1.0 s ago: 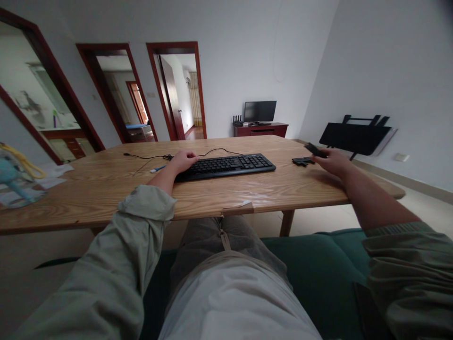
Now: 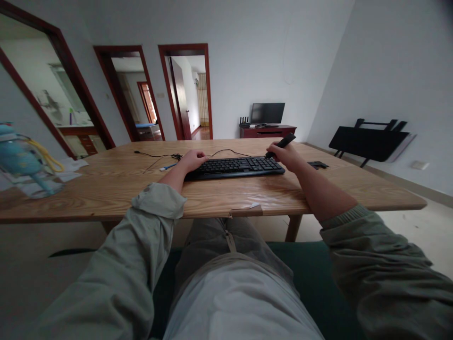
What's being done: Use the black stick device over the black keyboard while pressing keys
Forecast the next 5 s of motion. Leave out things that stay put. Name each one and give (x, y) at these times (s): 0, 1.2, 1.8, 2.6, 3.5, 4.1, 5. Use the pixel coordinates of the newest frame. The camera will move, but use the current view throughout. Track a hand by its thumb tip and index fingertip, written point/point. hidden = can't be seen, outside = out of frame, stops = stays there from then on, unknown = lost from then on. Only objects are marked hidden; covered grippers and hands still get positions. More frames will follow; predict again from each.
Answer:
black stick device: (280, 145) (274, 148) (274, 147) (272, 147) (271, 149) (266, 149) (271, 150)
right hand: (267, 149)/(270, 153) (260, 147)/(271, 156) (262, 145)/(268, 156) (258, 147)/(267, 157) (257, 147)/(263, 156) (254, 153)/(258, 157) (257, 154)/(263, 159)

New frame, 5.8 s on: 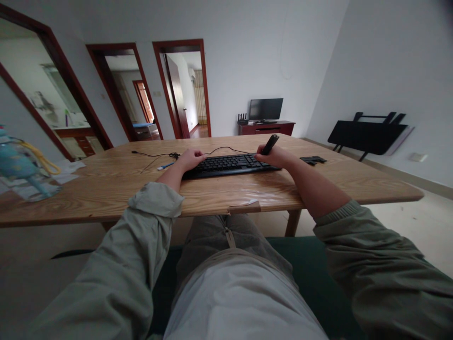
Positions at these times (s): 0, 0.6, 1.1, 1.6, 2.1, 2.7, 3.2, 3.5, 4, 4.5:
black stick device: (267, 148) (267, 147) (259, 145) (255, 143) (239, 143) (249, 154) (250, 154) (250, 157) (249, 148) (252, 142)
right hand: (256, 158)/(259, 158) (256, 157)/(258, 158) (248, 151)/(251, 149) (244, 147)/(247, 151) (229, 148)/(233, 150) (248, 168)/(249, 164) (251, 164)/(252, 164) (250, 171)/(251, 167) (245, 162)/(244, 157) (246, 155)/(244, 151)

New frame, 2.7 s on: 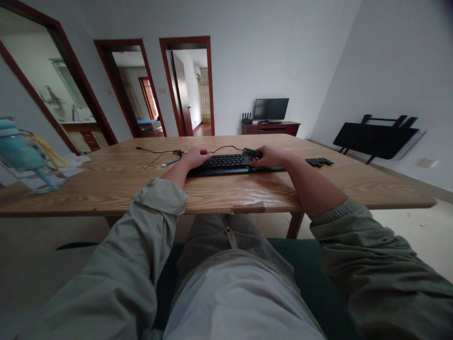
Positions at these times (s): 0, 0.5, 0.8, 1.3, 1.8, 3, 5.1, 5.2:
black stick device: (253, 154) (255, 153) (255, 157) (254, 148) (258, 142) (334, 152) (332, 156) (332, 155)
right hand: (252, 168)/(253, 164) (255, 164)/(257, 164) (254, 171)/(255, 167) (250, 161)/(249, 156) (251, 155)/(249, 151) (326, 161)/(329, 161) stops

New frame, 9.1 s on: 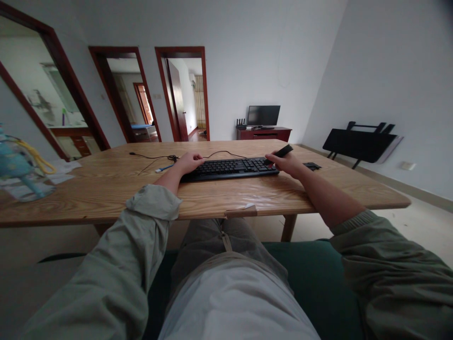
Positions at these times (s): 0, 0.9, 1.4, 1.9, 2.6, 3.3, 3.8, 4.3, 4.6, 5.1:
black stick device: (279, 155) (276, 156) (276, 158) (278, 159) (269, 153) (263, 149) (265, 140) (266, 143) (268, 143) (268, 147)
right hand: (265, 156)/(269, 161) (263, 158)/(265, 161) (263, 163)/(265, 164) (265, 166)/(267, 165) (257, 163)/(260, 162) (255, 148)/(259, 153) (256, 137)/(260, 143) (258, 142)/(261, 148) (258, 141)/(261, 147) (256, 143)/(258, 157)

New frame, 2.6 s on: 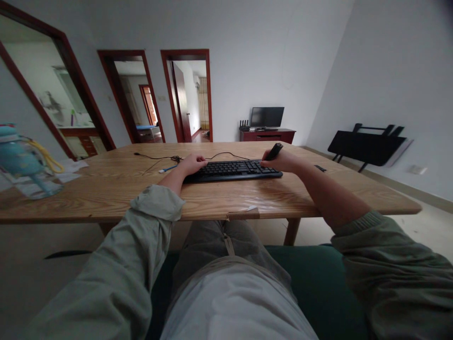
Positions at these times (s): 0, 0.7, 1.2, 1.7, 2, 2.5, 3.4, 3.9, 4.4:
black stick device: (273, 155) (267, 151) (268, 141) (269, 145) (271, 144) (271, 149) (278, 149) stops
right hand: (261, 165)/(264, 164) (259, 150)/(262, 155) (259, 139)/(263, 144) (261, 143)/(264, 149) (262, 142)/(265, 148) (260, 145)/(261, 158) (267, 158)/(265, 155) (266, 160)/(267, 160) (266, 158)/(269, 159)

